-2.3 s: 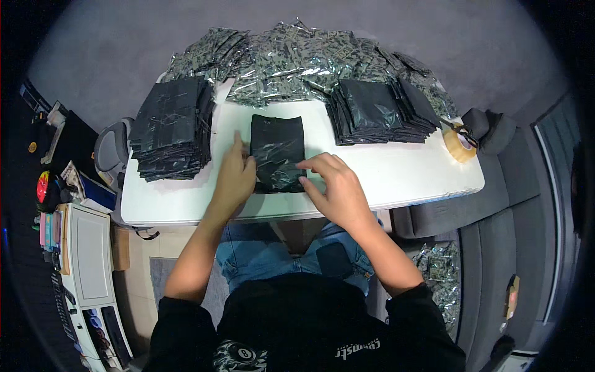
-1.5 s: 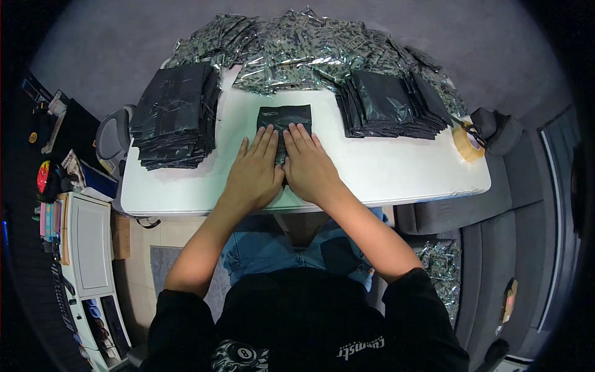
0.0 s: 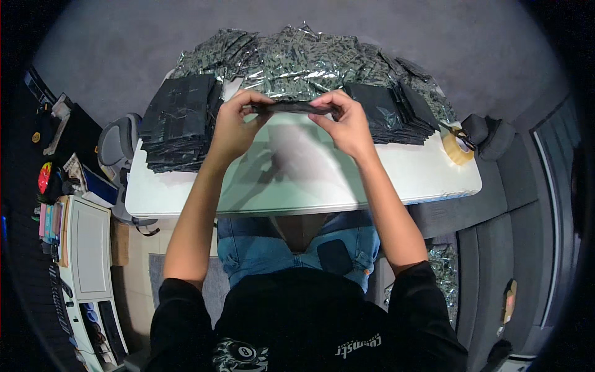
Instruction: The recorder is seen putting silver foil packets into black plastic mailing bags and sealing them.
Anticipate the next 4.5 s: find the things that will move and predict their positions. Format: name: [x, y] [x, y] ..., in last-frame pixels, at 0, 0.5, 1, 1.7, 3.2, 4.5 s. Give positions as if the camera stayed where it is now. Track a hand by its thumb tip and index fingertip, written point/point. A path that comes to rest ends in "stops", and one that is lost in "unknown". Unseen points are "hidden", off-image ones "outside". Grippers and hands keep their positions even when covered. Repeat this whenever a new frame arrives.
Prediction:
black plastic mailing bag: [292, 108] [293, 157] [293, 160] [292, 159] [291, 149] [291, 151]
left hand: [269, 122]/[270, 108] [272, 143]/[284, 123] [277, 151]/[281, 126] [261, 174]/[282, 166] [268, 166]/[261, 169] [269, 155]/[263, 158]
right hand: [313, 124]/[311, 115] [304, 137]/[293, 123] [295, 147]/[287, 127] [319, 168]/[298, 165] [314, 170]/[311, 162] [315, 153]/[321, 157]

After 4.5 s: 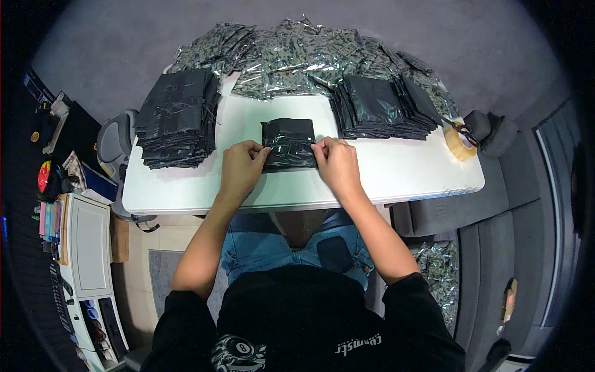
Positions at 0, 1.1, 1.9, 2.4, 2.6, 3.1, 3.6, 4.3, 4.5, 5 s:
left hand: [267, 149]/[261, 153] [280, 178]/[284, 153] [284, 153]/[282, 122] [272, 151]/[279, 123] [270, 148]/[274, 120] [258, 141]/[257, 138] [394, 170]/[385, 168] [436, 197]/[433, 195] [457, 231]/[455, 228] [257, 130]/[274, 126]
right hand: [314, 147]/[320, 151] [299, 171]/[299, 156] [301, 159]/[304, 142] [304, 161]/[298, 134] [303, 162]/[297, 135] [300, 161]/[296, 135] [296, 164]/[305, 133] [282, 163]/[283, 135] [292, 165]/[290, 136] [300, 156]/[297, 137]

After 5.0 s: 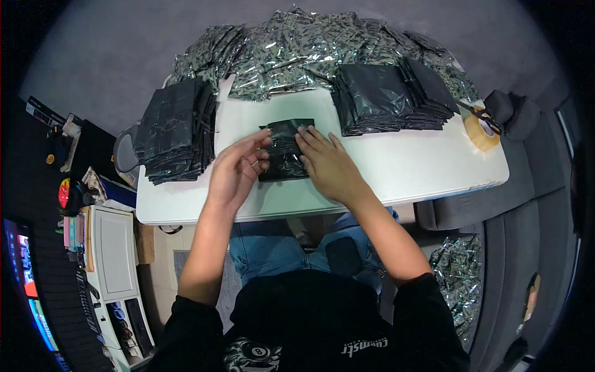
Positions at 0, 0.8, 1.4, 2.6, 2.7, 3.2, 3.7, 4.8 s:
piece of clear tape: hidden hidden [268, 134] [287, 148] [288, 147] [288, 147] [288, 149] hidden
left hand: [248, 139]/[267, 132] [274, 154]/[264, 127] [290, 186]/[266, 144] [258, 155]/[285, 151] [258, 155]/[284, 152] [262, 154]/[283, 152] [265, 153]/[283, 152] [268, 159]/[266, 146]
right hand: [302, 158]/[298, 137] [307, 163]/[290, 148] [308, 173]/[293, 150] [295, 195]/[288, 162] [295, 195]/[288, 161] [296, 193]/[292, 156] [297, 191]/[300, 148] [298, 189]/[299, 148]

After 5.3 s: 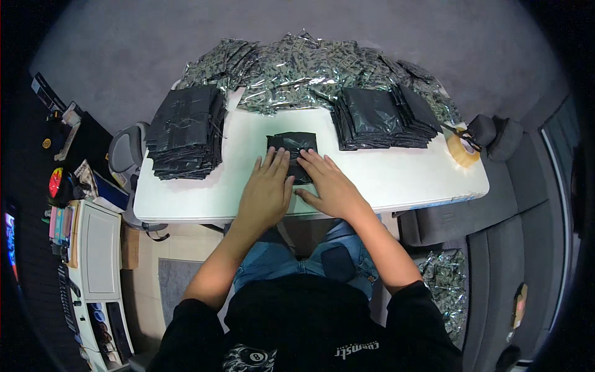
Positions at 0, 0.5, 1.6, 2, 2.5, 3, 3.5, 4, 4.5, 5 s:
black plastic mailing bag: [292, 157] [291, 158] [295, 168] [296, 137] [295, 165] [295, 165] [297, 164] [316, 141] [370, 104] [364, 100]
left hand: [288, 180]/[282, 162] [286, 153]/[285, 131] [281, 151]/[277, 143] [283, 166]/[280, 154] [291, 170]/[283, 143] [291, 170]/[285, 143] [285, 174]/[267, 153] [295, 141]/[284, 113] [360, 112]/[351, 96] [357, 114]/[357, 99]
right hand: [298, 192]/[301, 159] [294, 153]/[297, 132] [300, 150]/[306, 140] [318, 158]/[313, 147] [298, 163]/[298, 141] [298, 165]/[302, 142] [309, 178]/[317, 153] [338, 148]/[343, 127] [397, 113]/[398, 101] [365, 128]/[366, 108]

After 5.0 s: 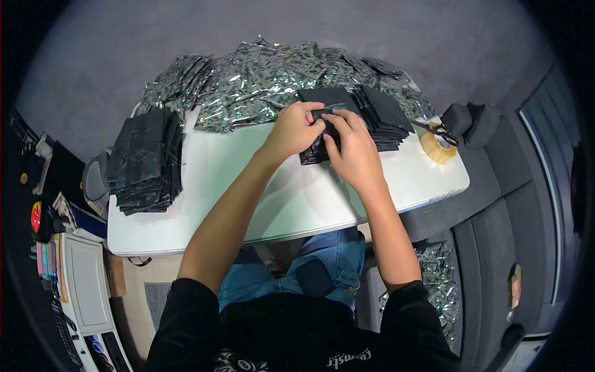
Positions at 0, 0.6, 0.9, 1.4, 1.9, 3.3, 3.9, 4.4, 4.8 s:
silver foil packet: hidden [245, 106] [248, 105] [252, 113] [257, 189] [257, 177] [252, 186] stops
left hand: [321, 123]/[321, 106] [226, 121]/[224, 138] [236, 120]/[233, 136] [207, 120]/[217, 125] [241, 186]/[244, 166] [241, 190]/[235, 171] [247, 184]/[249, 157] [250, 190]/[243, 160] [241, 198]/[236, 179]
right hand: [330, 138]/[330, 116] [240, 112]/[243, 112] [249, 92]/[248, 101] [260, 135]/[272, 135] [267, 193]/[264, 170] [275, 189]/[275, 172] [254, 185]/[255, 159] [258, 190]/[261, 163] [264, 208]/[265, 176]

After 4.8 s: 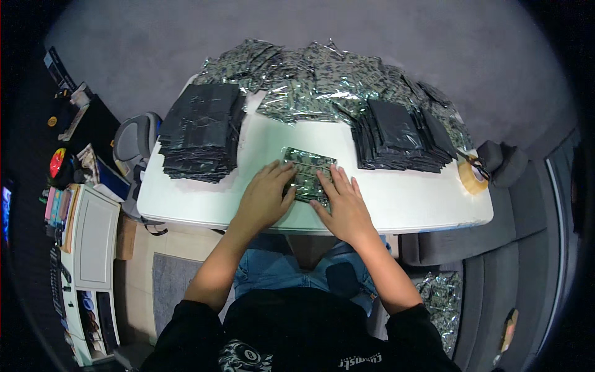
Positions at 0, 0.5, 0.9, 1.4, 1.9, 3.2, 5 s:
silver foil packet: [307, 175] [278, 167] [280, 167] [280, 167] [280, 167] [280, 167] [285, 169]
black plastic mailing bag: [200, 115] [202, 110] [236, 121] [318, 171] [307, 168] [340, 200] [353, 194]
left hand: [293, 187]/[291, 169] [222, 152]/[221, 135] [197, 113]/[200, 110] [275, 139]/[276, 140] [265, 139]/[268, 140] [310, 188]/[307, 172] [288, 153]/[287, 142]
right hand: [313, 201]/[320, 171] [293, 191]/[295, 161] [308, 182]/[315, 145] [355, 171]/[356, 166] [345, 177]/[347, 167] [322, 172]/[318, 168] [326, 179]/[326, 176]

